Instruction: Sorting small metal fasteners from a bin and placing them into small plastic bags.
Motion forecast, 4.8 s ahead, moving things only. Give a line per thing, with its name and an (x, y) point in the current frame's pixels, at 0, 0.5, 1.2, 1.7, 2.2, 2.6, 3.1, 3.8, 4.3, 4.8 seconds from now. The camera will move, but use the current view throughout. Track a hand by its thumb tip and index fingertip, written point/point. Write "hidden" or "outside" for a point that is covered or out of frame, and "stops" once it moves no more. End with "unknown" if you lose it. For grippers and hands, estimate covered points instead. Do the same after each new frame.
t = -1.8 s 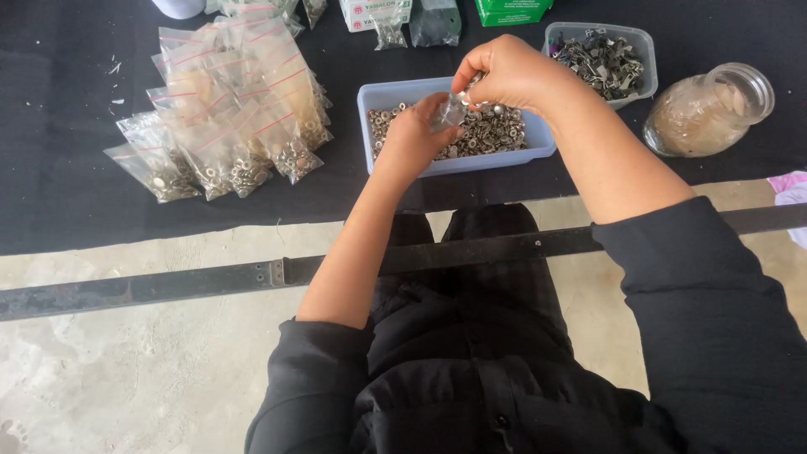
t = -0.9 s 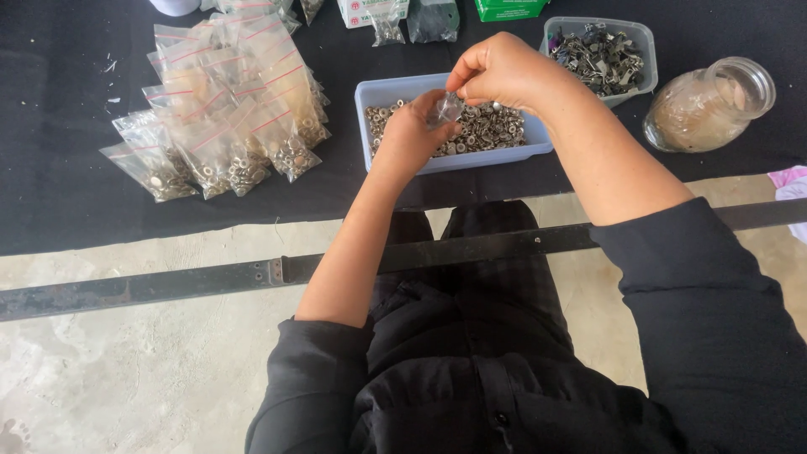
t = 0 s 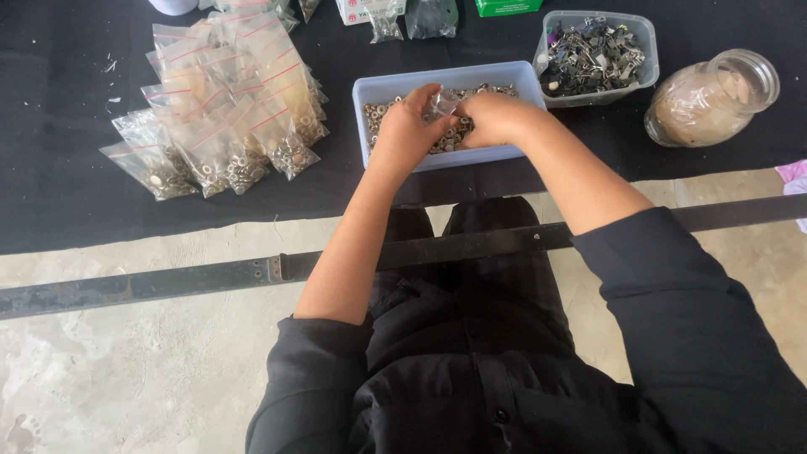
small clear zip bag with red stripe: (439, 106) (441, 105) (443, 107) (444, 108) (443, 107) (444, 106) (442, 107) (442, 106) (429, 94) (410, 105)
handful of silver metal fasteners: hidden hidden (499, 100) (471, 83) (466, 79) (459, 89) hidden hidden hidden hidden
left hand: (452, 119)/(439, 87) (453, 118)/(438, 89) (453, 122)/(440, 90) (455, 124)/(441, 91) (454, 123)/(441, 91) (453, 124)/(440, 91) (453, 123)/(440, 91) (453, 122)/(442, 90) (442, 102)/(435, 77) (387, 90)/(406, 63)
right hand: (461, 149)/(458, 130) (477, 116)/(472, 106) (494, 99)/(485, 90) (468, 82)/(459, 74) (464, 83)/(456, 76) (460, 90)/(452, 81) (460, 90)/(451, 82) (458, 94)/(445, 87) (475, 127)/(464, 112) (460, 137)/(452, 133)

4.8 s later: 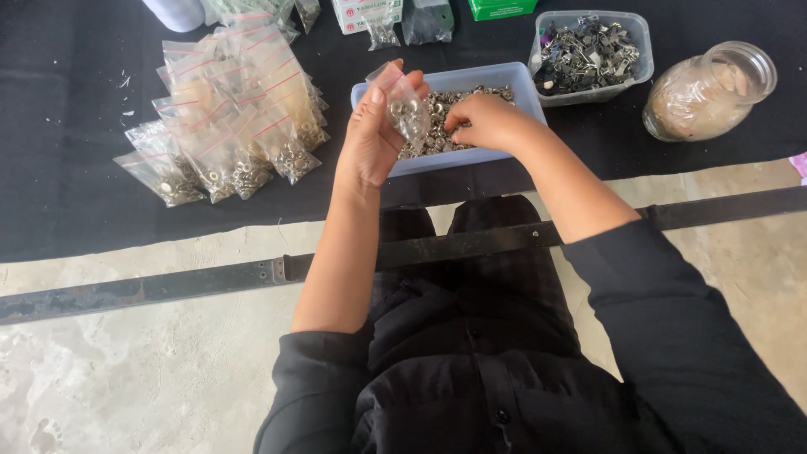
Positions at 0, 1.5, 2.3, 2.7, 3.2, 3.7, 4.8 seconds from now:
small clear zip bag with red stripe: (402, 106) (481, 211) (278, 196) (251, 163) (234, 157) stops
left hand: (379, 91)/(398, 66) (489, 217)/(509, 206) (279, 194)/(285, 183) (252, 163)/(228, 137) (287, 210)/(285, 194) (277, 194)/(270, 181) (397, 226)/(379, 186)
right hand: (456, 136)/(449, 133) (493, 197)/(497, 196) (518, 195)/(520, 181) (519, 202)/(519, 193) (520, 201)/(518, 193) (515, 201)/(516, 195) (757, 70)/(766, 74)

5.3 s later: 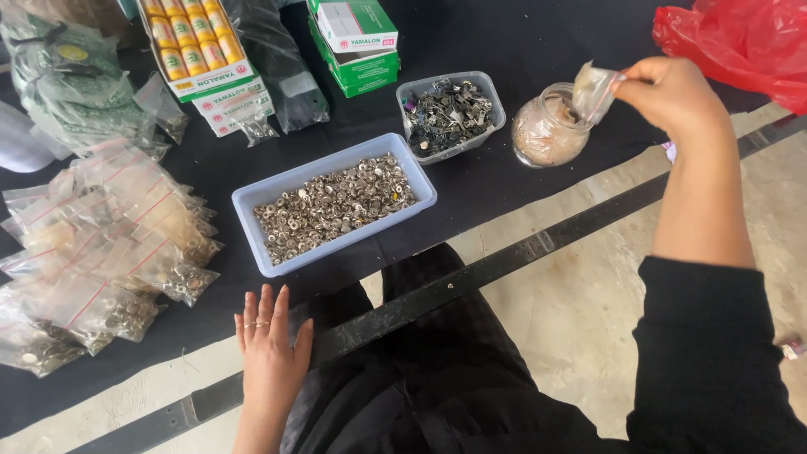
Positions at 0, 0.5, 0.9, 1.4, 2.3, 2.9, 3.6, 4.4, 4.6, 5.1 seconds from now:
small clear zip bag with red stripe: (594, 93) (402, 285) (389, 290) (399, 277) (401, 319) (392, 331) (384, 316) (377, 366) (375, 379) (352, 385)
left hand: (308, 324)/(284, 292) (418, 288)/(401, 242) (395, 292)/(382, 267) (371, 297)/(369, 290) (400, 323)/(402, 306) (393, 326)/(402, 328) (392, 310)/(388, 303) (406, 352)/(402, 324) (392, 399)/(401, 355) (371, 397)/(382, 352)
right hand: (612, 85)/(614, 95) (432, 275)/(441, 276) (409, 280)/(413, 278) (431, 259)/(425, 271) (413, 304)/(410, 294) (412, 301)/(404, 297) (403, 313)/(394, 306) (413, 344)/(397, 352) (399, 379)/(427, 393) (360, 389)/(366, 393)

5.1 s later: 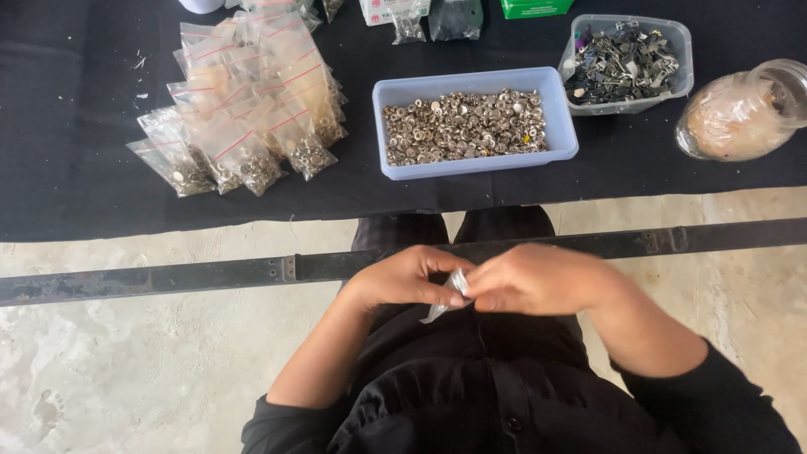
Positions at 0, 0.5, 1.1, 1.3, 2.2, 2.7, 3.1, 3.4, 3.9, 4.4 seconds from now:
small clear zip bag with red stripe: (450, 294) (431, 267) (427, 264) (427, 229) (439, 115) (448, 120) (451, 115) stops
handful of silver metal fasteners: hidden hidden hidden hidden (507, 113) (504, 108) (497, 85) (476, 84) stops
left hand: (464, 311)/(483, 276) (431, 272)/(446, 241) (423, 261)/(443, 235) (416, 226)/(439, 187) (451, 125)/(438, 87) (459, 134)/(450, 96) (460, 126)/(449, 93) stops
right hand: (468, 298)/(459, 307) (397, 147)/(396, 148) (463, 154)/(461, 118) (458, 159)/(455, 119) (510, 92)/(497, 89) (501, 101)/(493, 88) (482, 91)/(474, 84) (475, 100)/(460, 92) (470, 97)/(459, 84) (465, 95)/(458, 82)

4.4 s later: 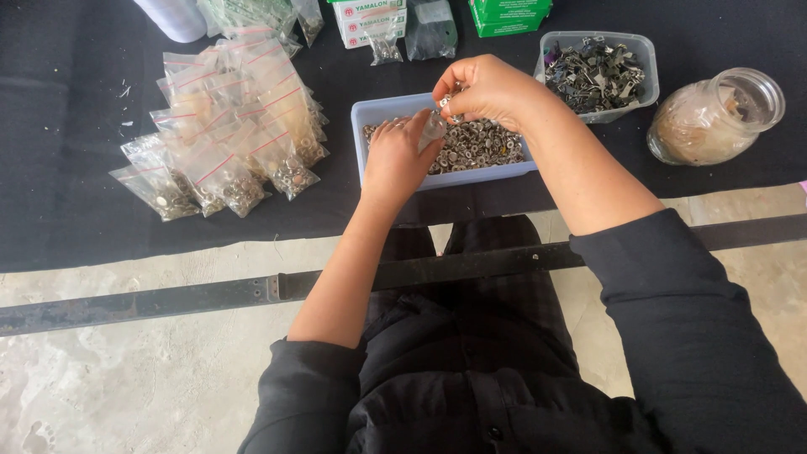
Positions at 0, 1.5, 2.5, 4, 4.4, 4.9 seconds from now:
handful of silver metal fasteners: hidden hidden hidden (465, 112) (447, 113) (449, 108)
right hand: (443, 113)/(436, 101) (452, 106)/(424, 98) (454, 102)/(454, 112) (462, 114)/(452, 106) (446, 114)/(435, 105) (446, 115)/(438, 105)

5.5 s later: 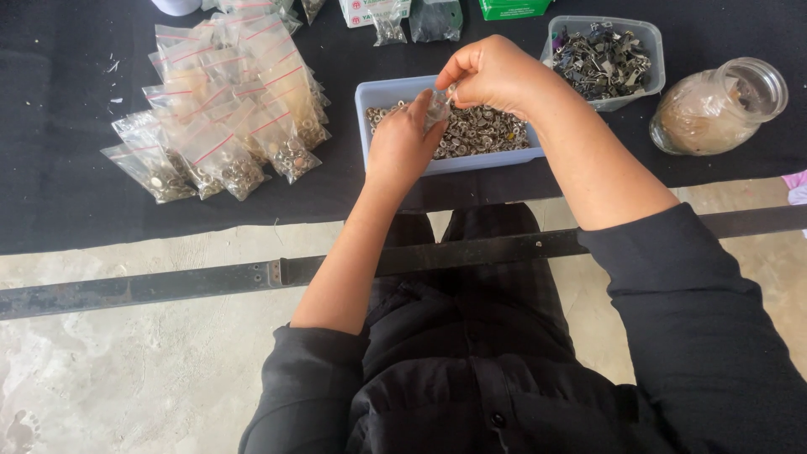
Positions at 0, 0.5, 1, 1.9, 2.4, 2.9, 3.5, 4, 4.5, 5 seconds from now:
small clear zip bag with red stripe: (436, 111) (437, 110) (436, 110) (436, 111) (438, 110) (490, 161) (516, 201) (514, 207) (488, 231) (374, 211)
left hand: (441, 122)/(428, 91) (441, 123)/(428, 92) (440, 124)/(427, 93) (439, 123)/(427, 93) (419, 96)/(428, 69) (488, 171)/(481, 103) (517, 231)/(529, 218) (511, 229)/(515, 229) (489, 247)/(502, 222) (367, 211)/(383, 193)
right hand: (458, 99)/(438, 89) (447, 93)/(427, 88) (431, 68)/(420, 68) (454, 39)/(419, 35) (490, 92)/(471, 81) (496, 151)/(505, 140) (539, 188)/(553, 181) (528, 194)/(545, 187) (509, 216)/(514, 215) (528, 188)/(528, 174)

